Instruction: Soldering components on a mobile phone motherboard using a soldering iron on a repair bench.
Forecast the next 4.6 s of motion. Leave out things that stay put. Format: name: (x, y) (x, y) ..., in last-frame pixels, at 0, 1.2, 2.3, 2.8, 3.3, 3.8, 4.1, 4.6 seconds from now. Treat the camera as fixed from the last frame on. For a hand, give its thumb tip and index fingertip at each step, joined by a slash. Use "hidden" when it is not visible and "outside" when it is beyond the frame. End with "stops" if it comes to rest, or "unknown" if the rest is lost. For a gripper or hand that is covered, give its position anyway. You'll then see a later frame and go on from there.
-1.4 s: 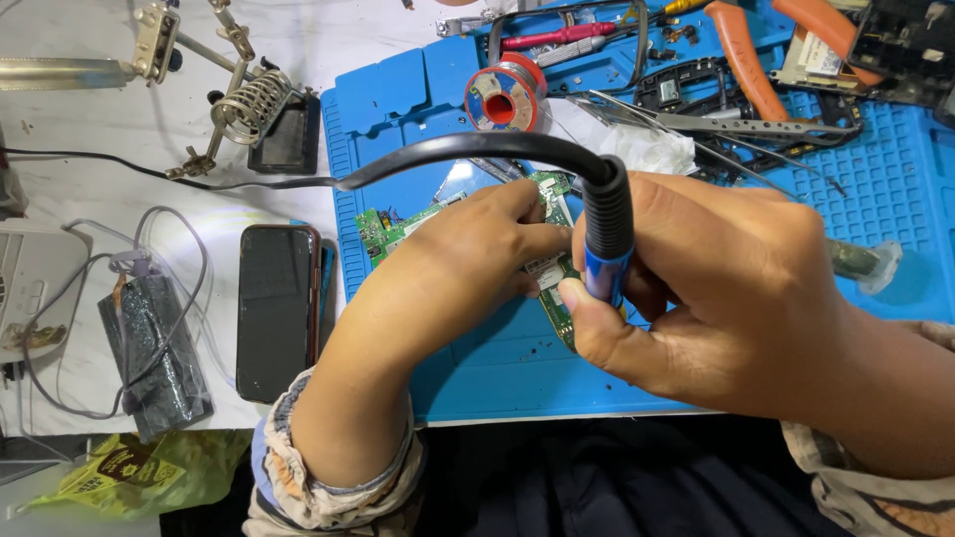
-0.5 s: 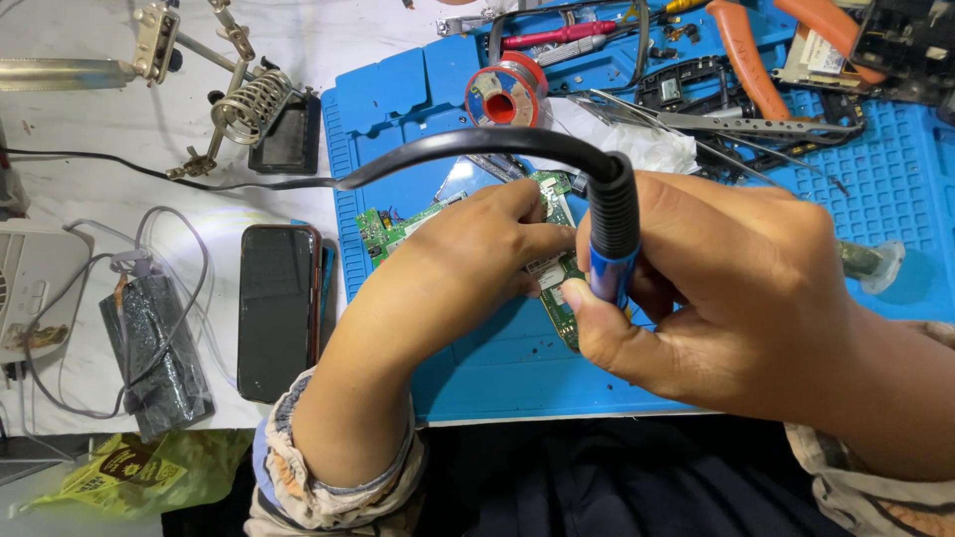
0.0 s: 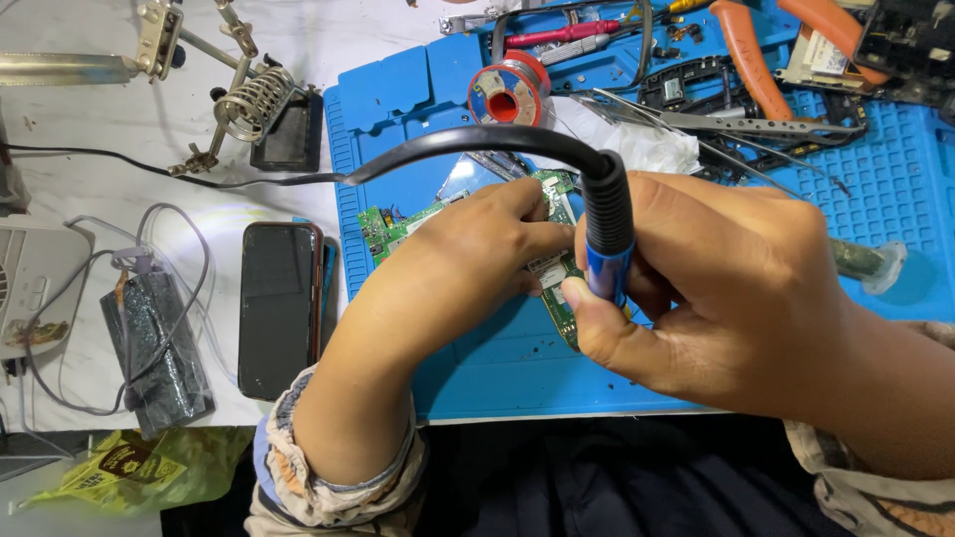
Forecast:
blue soldering iron with yellow collar: (606, 268) (623, 262) (614, 262) (624, 252) (630, 247) (628, 246) (625, 240) (660, 272)
left hand: (528, 282)/(572, 253) (526, 289)/(589, 242) (526, 286)/(577, 248) (525, 290)/(579, 241) (526, 288)/(581, 242) (527, 287)/(583, 242) (528, 285)/(584, 240) (550, 268)/(570, 245)
right hand: (583, 275)/(594, 267) (594, 270)/(606, 267) (583, 273)/(599, 263) (601, 264)/(606, 256) (606, 263)/(611, 255) (600, 261)/(612, 257) (600, 261)/(611, 252) (616, 283)/(645, 289)

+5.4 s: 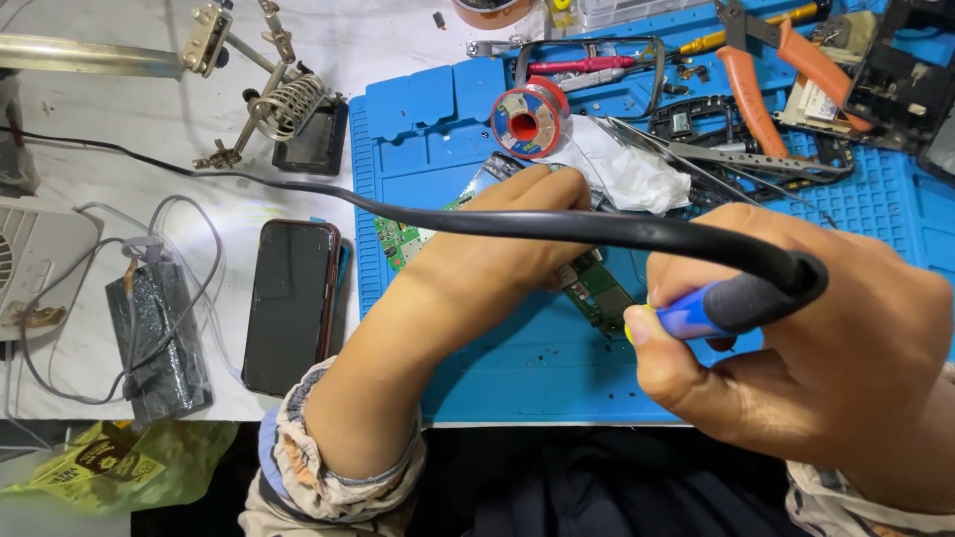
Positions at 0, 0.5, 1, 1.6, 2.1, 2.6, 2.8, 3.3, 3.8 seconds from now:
blue soldering iron with yellow collar: (692, 315) (678, 318) (701, 322) (706, 301) (713, 256) (736, 170) (737, 161) (734, 206) (736, 205)
left hand: (536, 252)/(566, 238) (561, 256)/(560, 248) (557, 251)/(567, 244) (534, 248)/(571, 237) (551, 242)/(566, 238) (551, 250)/(564, 239) (553, 262)/(575, 236) (544, 261)/(576, 231) (544, 266)/(574, 232)
right hand: (640, 300)/(665, 313) (635, 304)/(673, 315) (639, 316)/(659, 313) (635, 304)/(693, 340) (641, 256)/(690, 263) (664, 205)/(693, 191) (663, 199)/(691, 182) (656, 224)/(683, 235) (657, 228)/(690, 232)

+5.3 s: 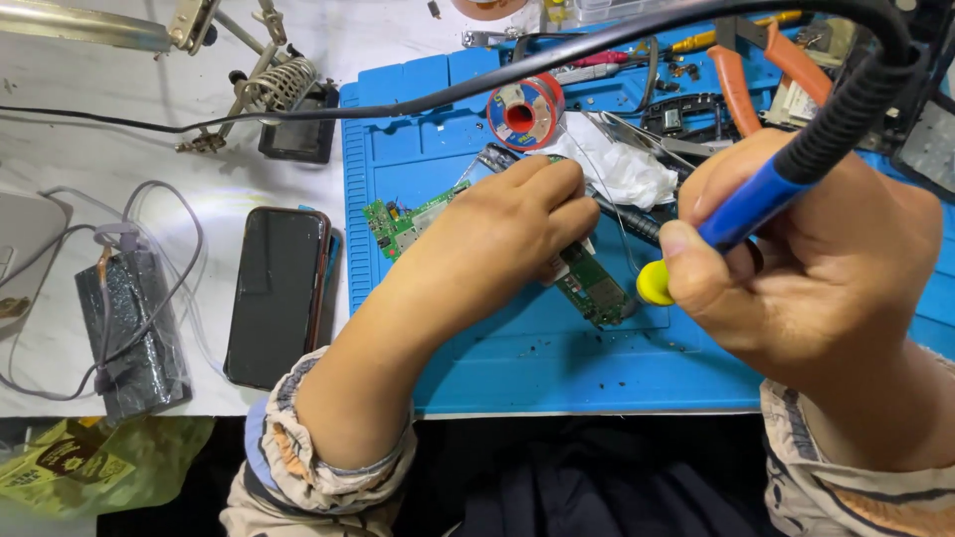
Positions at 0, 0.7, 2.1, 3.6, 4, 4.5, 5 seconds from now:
blue soldering iron with yellow collar: (749, 207) (775, 215) (788, 214) (785, 251) (796, 260) (778, 253) (773, 234)
right hand: (672, 217)/(706, 231) (679, 227)/(730, 214) (691, 231)/(740, 208) (684, 265)/(744, 231) (693, 269)/(749, 241) (679, 266)/(728, 241) (678, 238)/(728, 235)

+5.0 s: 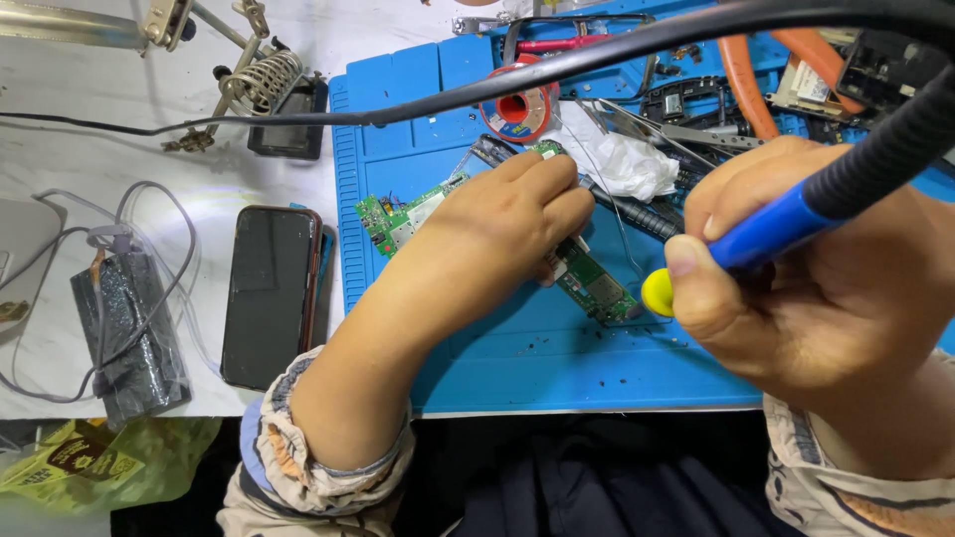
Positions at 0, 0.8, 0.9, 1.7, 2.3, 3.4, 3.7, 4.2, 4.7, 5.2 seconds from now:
blue soldering iron with yellow collar: (768, 231) (774, 247) (774, 246) (778, 255) (795, 257) (741, 260) (818, 261) (769, 231) (796, 156) (809, 194)
right hand: (668, 237)/(720, 232) (672, 256)/(719, 247) (670, 257)/(724, 246) (673, 259)/(725, 255) (686, 268)/(744, 245) (649, 255)/(702, 250) (698, 260)/(762, 235) (670, 233)/(725, 234) (695, 182)/(743, 182) (701, 206)/(747, 202)

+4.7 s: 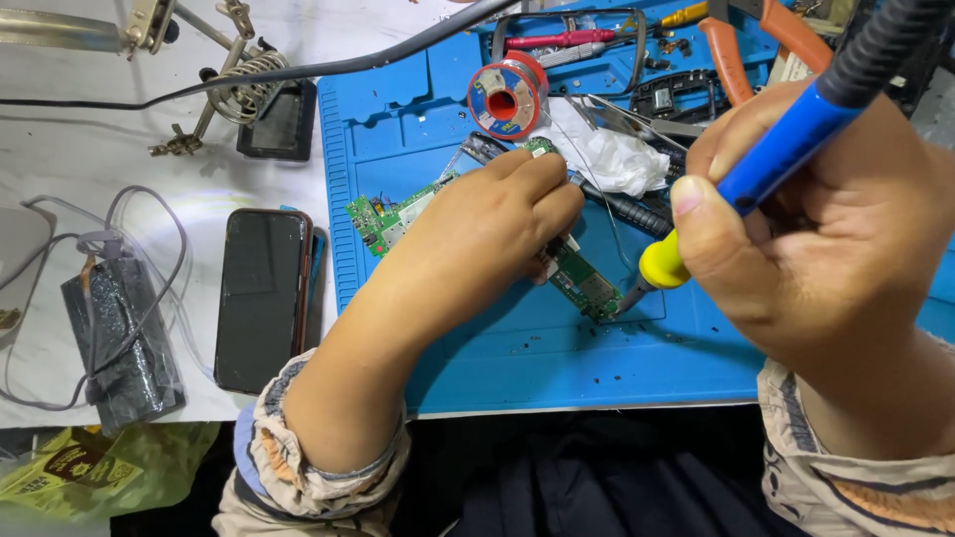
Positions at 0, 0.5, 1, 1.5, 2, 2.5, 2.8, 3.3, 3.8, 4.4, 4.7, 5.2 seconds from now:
blue soldering iron with yellow collar: (779, 149) (792, 186) (772, 197) (760, 200) (775, 200) (778, 201) (767, 200) (781, 197) stops
right hand: (680, 177)/(727, 176) (686, 201)/(732, 196) (666, 225)/(714, 207) (663, 240)/(711, 206) (674, 233)/(724, 198) (670, 232)/(727, 195) (666, 230)/(716, 194) (678, 225)/(729, 195) stops

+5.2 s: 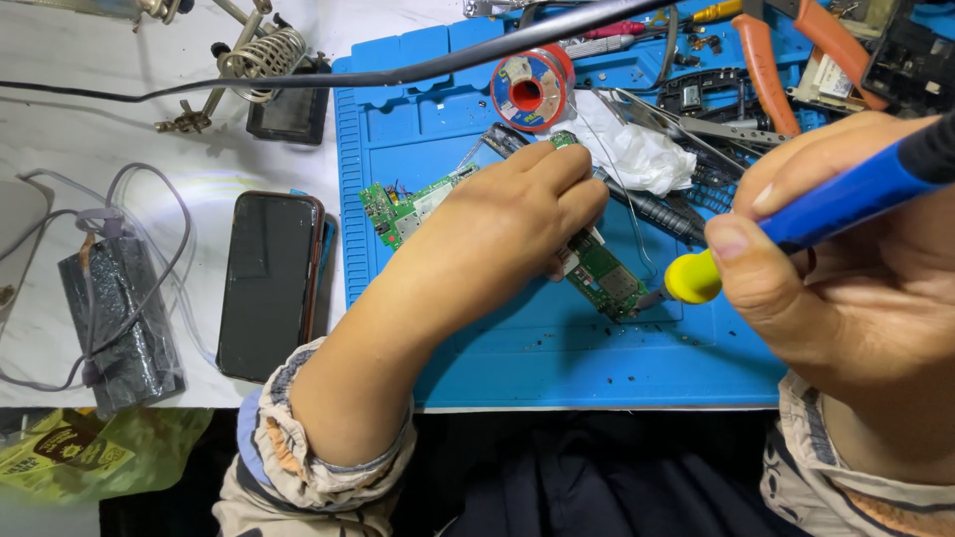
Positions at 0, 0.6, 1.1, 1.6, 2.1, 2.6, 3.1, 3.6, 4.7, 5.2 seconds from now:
blue soldering iron with yellow collar: (836, 203) (797, 87) (763, 99) (841, 155) (787, 264) (794, 278) (774, 278) (752, 267) (762, 303) (774, 297)
narrow green phone motherboard: (580, 258) (579, 262) (572, 270) (581, 273) (593, 270) (597, 267) stops
left hand: (532, 258)/(565, 221) (541, 264)/(563, 226) (542, 309)/(543, 256) (577, 306)/(580, 263) (589, 294)/(587, 262) (596, 286)/(597, 254) (596, 286)/(597, 253) (599, 293)/(603, 252) (594, 295)/(574, 238) (598, 289)/(603, 245)
right hand: (719, 224)/(776, 195) (711, 121)/(747, 113) (682, 135)/(730, 118) (735, 191)/(783, 156) (693, 263)/(736, 244) (709, 257)/(750, 250) (701, 271)/(741, 271) (683, 267)/(727, 260) (692, 298)/(759, 310) (704, 279)/(786, 303)

